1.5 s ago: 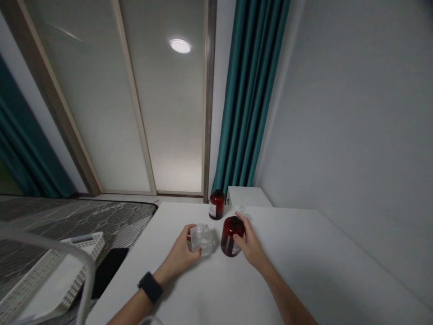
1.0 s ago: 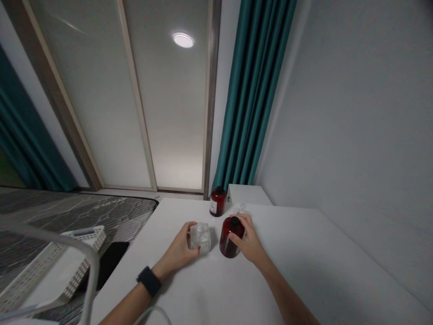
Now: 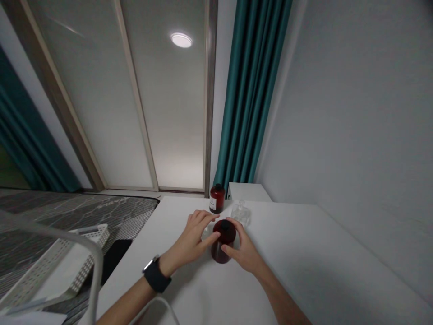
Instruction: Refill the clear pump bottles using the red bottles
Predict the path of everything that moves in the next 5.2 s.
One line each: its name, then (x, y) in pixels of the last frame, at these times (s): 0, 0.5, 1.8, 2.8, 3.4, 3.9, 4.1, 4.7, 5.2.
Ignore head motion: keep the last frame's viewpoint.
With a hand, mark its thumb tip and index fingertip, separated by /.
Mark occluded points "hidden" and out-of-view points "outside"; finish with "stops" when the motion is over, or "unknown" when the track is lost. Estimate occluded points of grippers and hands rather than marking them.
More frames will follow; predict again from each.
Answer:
black bottle cap: (225, 227) (224, 227) (227, 222) (229, 221) (228, 222) (229, 220) (230, 221) (239, 215) (250, 236)
left hand: (216, 231)/(220, 218) (226, 228)/(228, 224) (209, 247)/(227, 233) (212, 246)/(227, 234) (212, 246)/(227, 233) (215, 250)/(227, 232) stops
right hand: (223, 246)/(226, 219) (222, 247)/(226, 219) (241, 218)/(234, 217) (234, 221)/(227, 216) (232, 223)/(227, 217) (230, 225)/(228, 212) (229, 224)/(227, 215) (241, 219)/(242, 215) (253, 238)/(248, 233)

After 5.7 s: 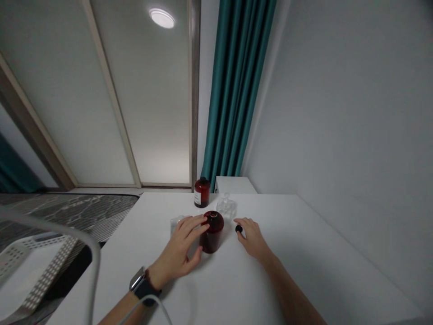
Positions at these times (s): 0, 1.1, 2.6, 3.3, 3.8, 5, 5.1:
red bottle: (212, 232) (209, 234) (209, 226) (208, 227) (201, 214) (201, 210) (201, 210)
clear square bottle: (178, 226) (178, 226) (181, 235) (184, 243) stops
clear pump head with tube: hidden hidden (182, 225) (186, 233) stops
left hand: (196, 246)/(211, 227) (195, 248)/(210, 228) (181, 246)/(180, 223) (182, 256)/(183, 233) (183, 255)/(184, 229) (189, 235)/(188, 235) (190, 235)/(185, 236)
right hand: (240, 232)/(233, 223) (219, 221)/(211, 217) (217, 234)/(210, 223) (210, 225)/(216, 209) (206, 214)/(208, 200) (189, 255)/(191, 222) (189, 255)/(192, 221)

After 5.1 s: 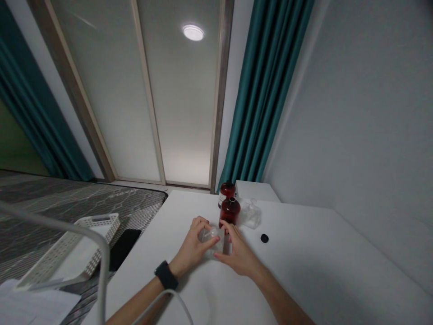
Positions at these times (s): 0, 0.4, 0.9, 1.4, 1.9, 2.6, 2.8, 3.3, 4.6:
left hand: (218, 235)/(213, 235) (216, 241)/(211, 233) (216, 248)/(212, 236) (216, 248)/(215, 230) (217, 250)/(216, 232) (216, 250)/(212, 231) (218, 250)/(214, 220) (214, 251)/(215, 227) (215, 251)/(216, 229)
right hand: (216, 254)/(219, 221) (218, 254)/(219, 221) (220, 254)/(221, 219) (221, 255)/(221, 219) (222, 256)/(220, 223) (224, 248)/(223, 218) (230, 234)/(229, 215) (222, 239)/(226, 216) (220, 240)/(221, 219)

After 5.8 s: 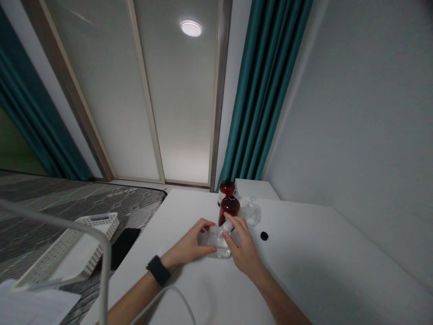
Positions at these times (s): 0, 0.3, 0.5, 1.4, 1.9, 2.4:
clear pump head with tube: (228, 226) (235, 223) (239, 222) (242, 221) (241, 221) (247, 220)
right hand: (225, 231)/(223, 214) (232, 228)/(232, 210) (236, 226)/(235, 209) (239, 222)/(239, 208) (237, 222)/(239, 206) (241, 222)/(242, 206)

